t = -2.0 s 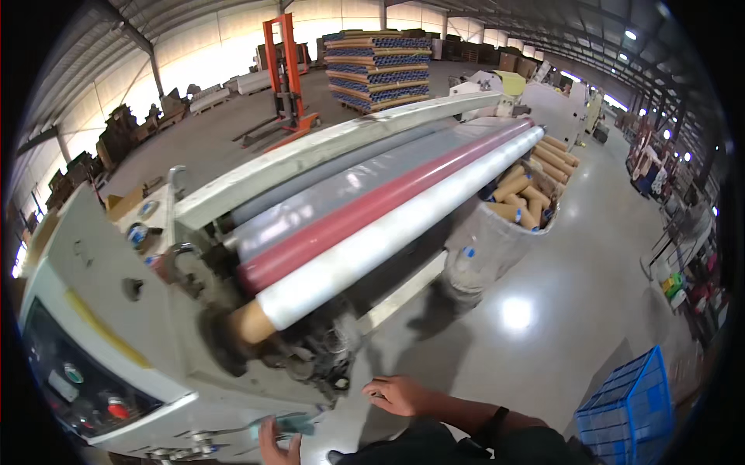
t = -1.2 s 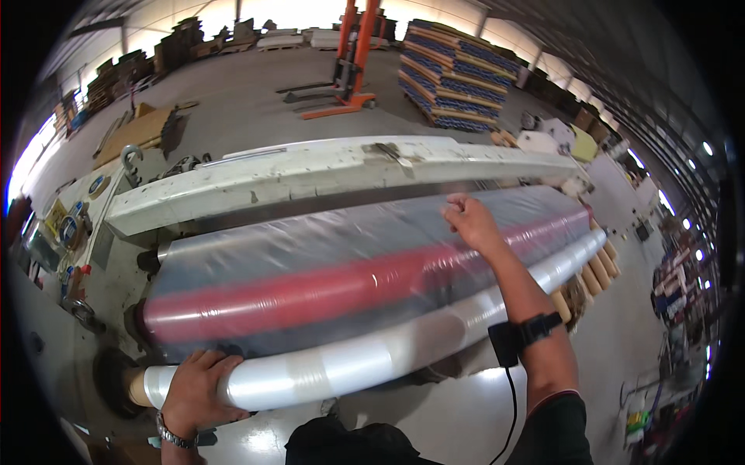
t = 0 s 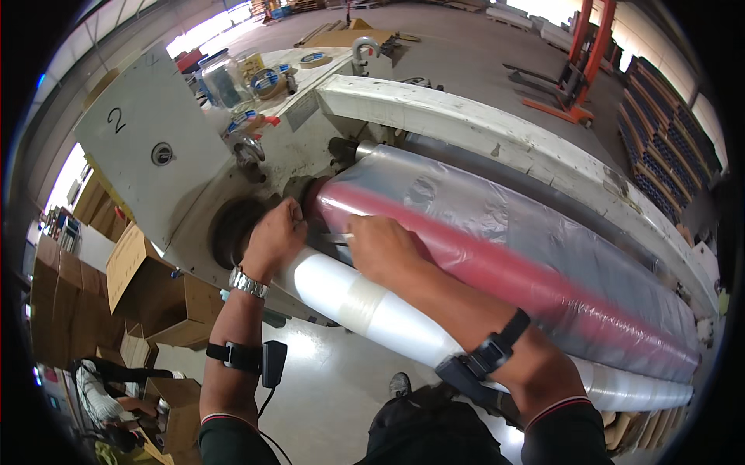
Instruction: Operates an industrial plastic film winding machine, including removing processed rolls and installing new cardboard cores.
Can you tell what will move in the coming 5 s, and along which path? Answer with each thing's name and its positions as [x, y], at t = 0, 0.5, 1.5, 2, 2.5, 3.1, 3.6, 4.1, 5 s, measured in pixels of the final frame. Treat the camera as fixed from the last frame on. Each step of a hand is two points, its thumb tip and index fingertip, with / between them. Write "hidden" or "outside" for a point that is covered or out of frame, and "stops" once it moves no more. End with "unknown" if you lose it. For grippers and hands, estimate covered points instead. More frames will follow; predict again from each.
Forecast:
white plastic film roll: [448, 346] [448, 346] [586, 395] [598, 385] [522, 374] [643, 387] [672, 391] hidden hidden
thin cutting blade: [335, 237] hidden hidden [653, 239] hidden hidden hidden hidden hidden
clear plastic film sheet: [501, 230] [538, 248] [631, 269] [631, 269] [631, 269] [631, 269] [631, 269] [631, 269] hidden
left hand: [303, 226]/[295, 218] [292, 219]/[290, 216] [535, 351]/[529, 344] [572, 365]/[570, 356] [416, 368]/[414, 335] [534, 375]/[525, 343] [572, 352]/[546, 328] [654, 388]/[650, 377] unknown
right hand: [358, 235]/[356, 235] [342, 255]/[343, 256] unknown

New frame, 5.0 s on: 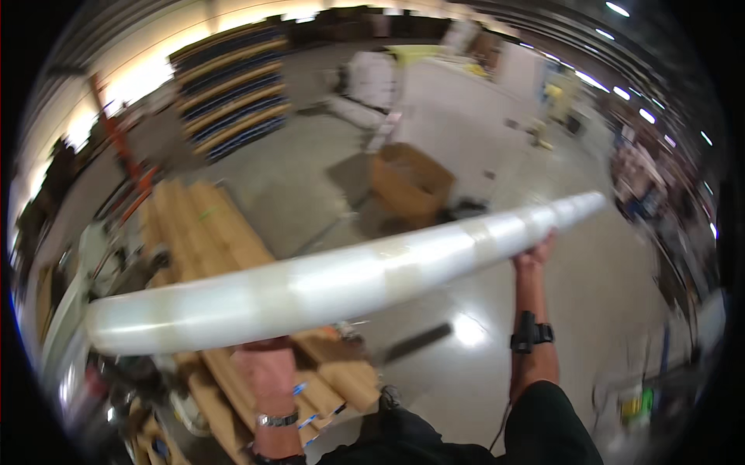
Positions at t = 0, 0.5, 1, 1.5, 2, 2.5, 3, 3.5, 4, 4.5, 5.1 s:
white plastic film roll: [367, 277] [432, 330] [647, 448] hidden hidden hidden hidden hidden hidden hidden hidden
left hand: [232, 354]/[235, 314] outside/[525, 435] unknown
right hand: [533, 230]/[511, 215] outside/[561, 456] unknown

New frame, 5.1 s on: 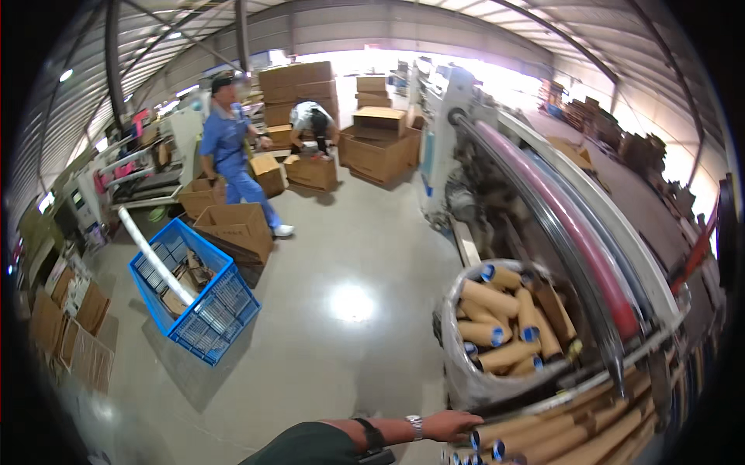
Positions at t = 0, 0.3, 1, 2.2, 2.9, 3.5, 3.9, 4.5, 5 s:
left hand: [470, 441]/[488, 424] [392, 342]/[398, 327] [346, 239]/[344, 235] [388, 194]/[386, 194] [389, 195]/[387, 196] [382, 195]/[380, 197] [385, 194]/[383, 196] [390, 193]/[391, 195] [399, 194]/[399, 195]
right hand: outside [470, 386]/[478, 377] [462, 184]/[465, 177] [482, 82]/[485, 79] [462, 110]/[469, 116] [460, 121]/[463, 123] [467, 110]/[474, 114] [486, 122]/[494, 124] [492, 125]/[499, 128]

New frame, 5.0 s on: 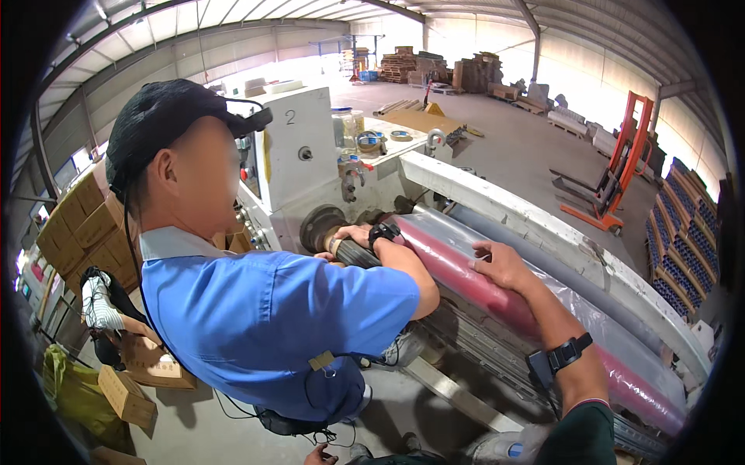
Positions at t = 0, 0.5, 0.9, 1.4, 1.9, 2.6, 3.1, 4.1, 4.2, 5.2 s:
left hand: [334, 458]/[329, 448] outside [332, 464]/[329, 457] outside outside [456, 457]/[467, 439] outside unknown
right hand: [473, 265]/[479, 249] [510, 284]/[510, 258] [541, 321]/[547, 294] [539, 365]/[549, 335] [575, 398]/[583, 369] outside/[608, 452] unknown

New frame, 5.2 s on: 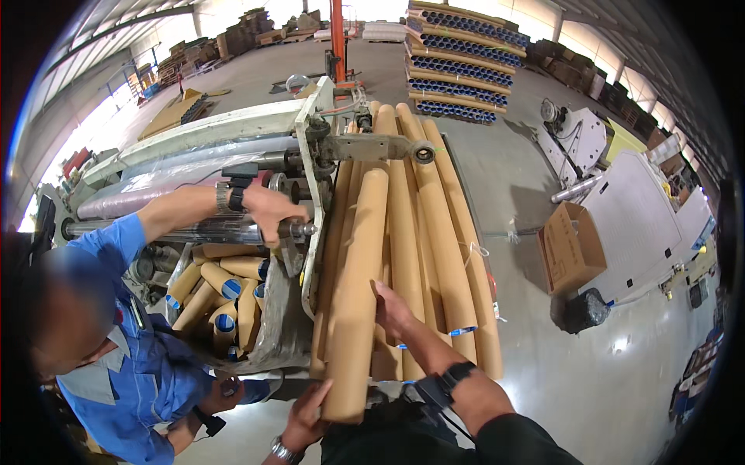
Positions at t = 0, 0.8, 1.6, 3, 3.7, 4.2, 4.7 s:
long cardboard core: [359, 291] [448, 312] [394, 250] [243, 261] [127, 252] [107, 236] [107, 236]
short cardboard core: hidden hidden hidden [403, 301] [236, 240] [180, 230] [162, 231]
left hand: [335, 412]/[328, 382] [272, 372]/[295, 358] [242, 247]/[254, 241] [193, 248]/[192, 219] [126, 235]/[123, 219] [125, 296]/[116, 271] [87, 298]/[81, 288]
right hand: [374, 283]/[360, 288] [557, 241]/[541, 236] [546, 249]/[538, 236] [401, 321]/[410, 287] [231, 247]/[217, 216] [154, 246]/[146, 217] [107, 242]/[106, 218]

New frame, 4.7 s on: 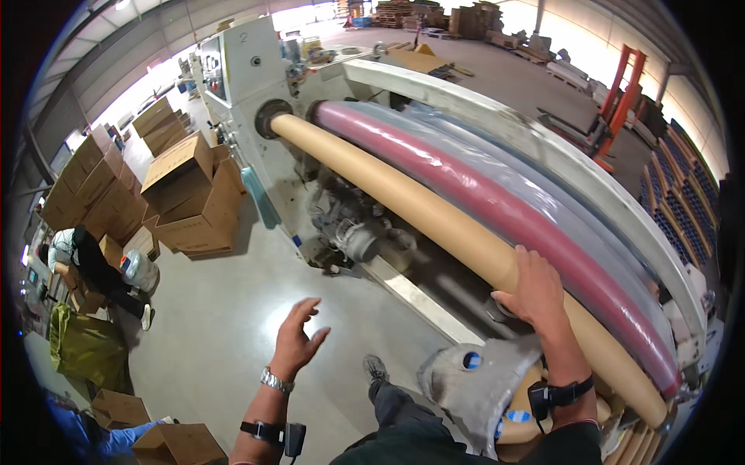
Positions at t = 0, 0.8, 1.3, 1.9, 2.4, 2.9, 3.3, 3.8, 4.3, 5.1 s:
clear plastic film sheet: [512, 174] [422, 129] [431, 140] [466, 159] [463, 160] [475, 164] [469, 169] [484, 189] [478, 188] [478, 188]
left hand: [328, 330]/[319, 301] [227, 138]/[216, 129] [201, 134]/[197, 134] [211, 125]/[215, 122] [202, 101]/[200, 93] [207, 93]/[203, 84] [200, 92]/[201, 85] unknown
right hand: [504, 297]/[524, 251] [396, 138]/[416, 121] [385, 149]/[413, 137] [386, 152]/[419, 141] [398, 156]/[427, 142] [400, 153]/[431, 146] [379, 142]/[408, 146] [370, 145]/[404, 141] [293, 161]/[309, 147] [282, 236]/[293, 235]

